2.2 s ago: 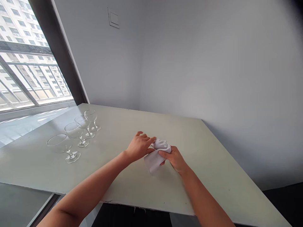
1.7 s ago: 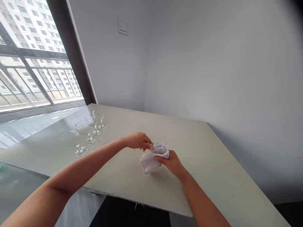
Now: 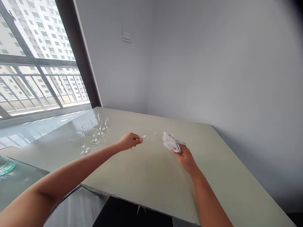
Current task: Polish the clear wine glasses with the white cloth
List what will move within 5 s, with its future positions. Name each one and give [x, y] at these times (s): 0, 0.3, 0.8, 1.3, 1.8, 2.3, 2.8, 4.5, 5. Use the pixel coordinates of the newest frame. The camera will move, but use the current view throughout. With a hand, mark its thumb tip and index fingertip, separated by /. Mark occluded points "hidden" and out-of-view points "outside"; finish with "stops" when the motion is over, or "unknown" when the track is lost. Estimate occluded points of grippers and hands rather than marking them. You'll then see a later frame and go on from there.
white cloth: [172, 143] [156, 144] [171, 143] [167, 150] [164, 147] [159, 155] [158, 161] [158, 161] [153, 162]
clear wine glass: [150, 137] [152, 145] [167, 143] [170, 139] [154, 136] [151, 128] [160, 131] [190, 127] [190, 127]
left hand: [142, 142]/[141, 144] [147, 149]/[143, 151] [159, 148]/[161, 142] [166, 142]/[167, 136] [160, 134]/[152, 128] [154, 123]/[153, 124] [166, 134]/[158, 122] [102, 139]/[96, 135] [89, 146]/[73, 143]
right hand: [171, 150]/[169, 149] [153, 158]/[150, 151] [174, 142]/[168, 140] [170, 146]/[167, 145] [162, 151]/[160, 147] [161, 150]/[157, 149] [159, 140]/[157, 141] [173, 145]/[173, 145] [155, 149]/[157, 156]

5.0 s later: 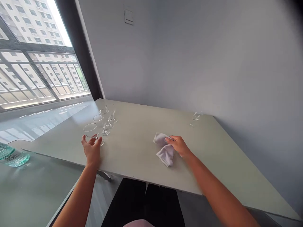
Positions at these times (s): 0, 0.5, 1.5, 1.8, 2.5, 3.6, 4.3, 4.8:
white cloth: [164, 149] [176, 167] [162, 150] [166, 152] [167, 161] [176, 143] [178, 146] [174, 143]
clear wine glass: [93, 133] [98, 138] [166, 143] [167, 147] [168, 158] [179, 156] [188, 136] [167, 134]
left hand: [102, 137]/[86, 135] [106, 140]/[101, 137] [162, 145]/[165, 135] [161, 151]/[162, 143] [160, 158]/[157, 164] [167, 156]/[167, 154] [177, 146]/[181, 136] [170, 130]/[163, 126]
right hand: [166, 138]/[168, 144] [182, 148]/[180, 150] [165, 148]/[161, 144] [167, 159]/[163, 152] [170, 173]/[165, 172] [182, 145]/[175, 146] [184, 142]/[178, 139] [177, 146]/[175, 147]

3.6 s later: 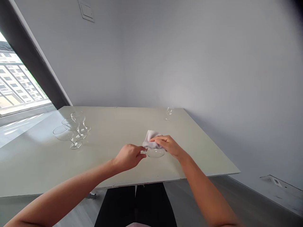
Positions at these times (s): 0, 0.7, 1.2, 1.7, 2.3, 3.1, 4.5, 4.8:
white cloth: [152, 140] [155, 142] [151, 140] [153, 144] [144, 157] [144, 157] [141, 154] [148, 145]
clear wine glass: [153, 151] [159, 131] [140, 133] [142, 131] [161, 123] hidden [175, 113] [175, 113]
left hand: [144, 154]/[145, 153] [152, 143]/[155, 132] [143, 129]/[139, 127] [140, 123]/[140, 128] [163, 131]/[156, 118] [145, 137]/[147, 137] [78, 139]/[68, 138] [80, 137]/[77, 138]
right hand: [156, 141]/[151, 143] [158, 137]/[152, 136] [152, 143]/[152, 144] [151, 144]/[150, 142] unknown

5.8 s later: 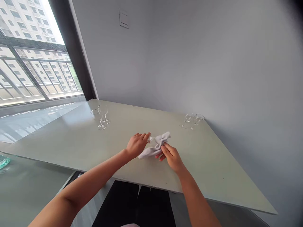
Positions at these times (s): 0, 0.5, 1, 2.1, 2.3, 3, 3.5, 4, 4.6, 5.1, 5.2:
white cloth: [155, 147] [158, 158] [157, 162] [166, 155] [180, 149] [162, 145] [160, 147] [158, 146] [151, 147] [148, 157] [148, 157]
clear wine glass: [154, 141] [157, 149] [158, 154] [155, 160] [152, 149] [161, 152] [163, 136] [148, 141] [135, 124] [158, 126] [160, 129]
left hand: [147, 140]/[150, 135] [150, 148]/[155, 139] [152, 156]/[153, 150] [147, 161]/[150, 167] [146, 153]/[147, 155] [152, 155]/[155, 149] [156, 147]/[158, 135] [154, 137]/[146, 127] [139, 122]/[130, 117] [163, 130]/[153, 117] [164, 133]/[154, 119]
right hand: [161, 146]/[158, 151] [163, 158]/[156, 153] [158, 167]/[155, 170] [172, 163]/[163, 164] [182, 156]/[173, 146] [169, 141]/[166, 143] [161, 144]/[158, 143] [156, 149]/[155, 152] [153, 151]/[152, 147] [154, 140]/[154, 140] [157, 138]/[157, 140]

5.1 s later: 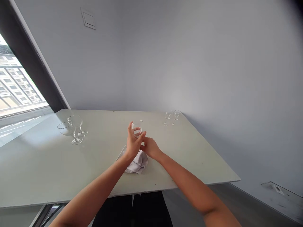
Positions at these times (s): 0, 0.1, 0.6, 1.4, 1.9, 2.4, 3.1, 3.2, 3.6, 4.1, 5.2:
white cloth: [136, 161] [136, 161] [136, 161] [136, 161] [143, 154] [147, 152] [136, 161] [137, 161] [139, 177] [141, 177] [133, 157]
clear wine glass: [137, 131] [141, 132] [159, 118] stops
clear wine glass: [69, 132] [69, 132] [69, 132] [69, 132] [69, 132] [95, 133] [132, 155] [135, 154] [132, 168] [135, 172] [131, 160]
left hand: [145, 132]/[133, 122] [147, 135]/[135, 123] [141, 141]/[137, 132] [108, 136]/[102, 133] [80, 137]/[71, 135] [98, 139]/[97, 137] [128, 155]/[130, 150] [129, 156]/[133, 148] [133, 171]/[134, 170] [131, 174]/[134, 171] [127, 164]/[126, 168]
right hand: [138, 145]/[137, 144] [141, 141]/[142, 144] [156, 124]/[158, 126] [135, 163]/[132, 158] [141, 149]/[141, 150] [147, 144]/[147, 143] [134, 165]/[130, 157] [135, 159]/[132, 157] [139, 178]/[135, 178] [139, 185]/[136, 180] [133, 167]/[129, 157]

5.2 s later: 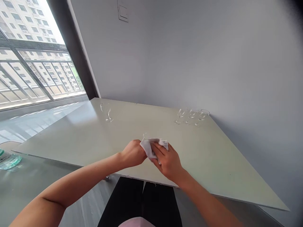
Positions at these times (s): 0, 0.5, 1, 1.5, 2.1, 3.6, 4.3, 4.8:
white cloth: [151, 148] [159, 138] [150, 153] [146, 150] [151, 147] [150, 148] [146, 146] [155, 135]
clear wine glass: [152, 149] [160, 132] [149, 138] [141, 136] [145, 127] [184, 118] [180, 118] [180, 118]
clear wine glass: [107, 113] [107, 113] [107, 113] [107, 113] [107, 113] [107, 113] [107, 111] [135, 112]
left hand: [147, 152]/[145, 155] [153, 143]/[155, 136] [152, 138]/[151, 131] [143, 131]/[146, 135] [152, 130]/[141, 120] [136, 122]/[133, 119] [113, 116]/[109, 113] [138, 117]/[137, 118]
right hand: [154, 156]/[150, 146] [159, 143]/[155, 141] [154, 146]/[149, 150] [152, 156]/[148, 148] [157, 143]/[159, 136] [177, 126]/[178, 126] [145, 155]/[145, 149] [163, 127]/[160, 132]

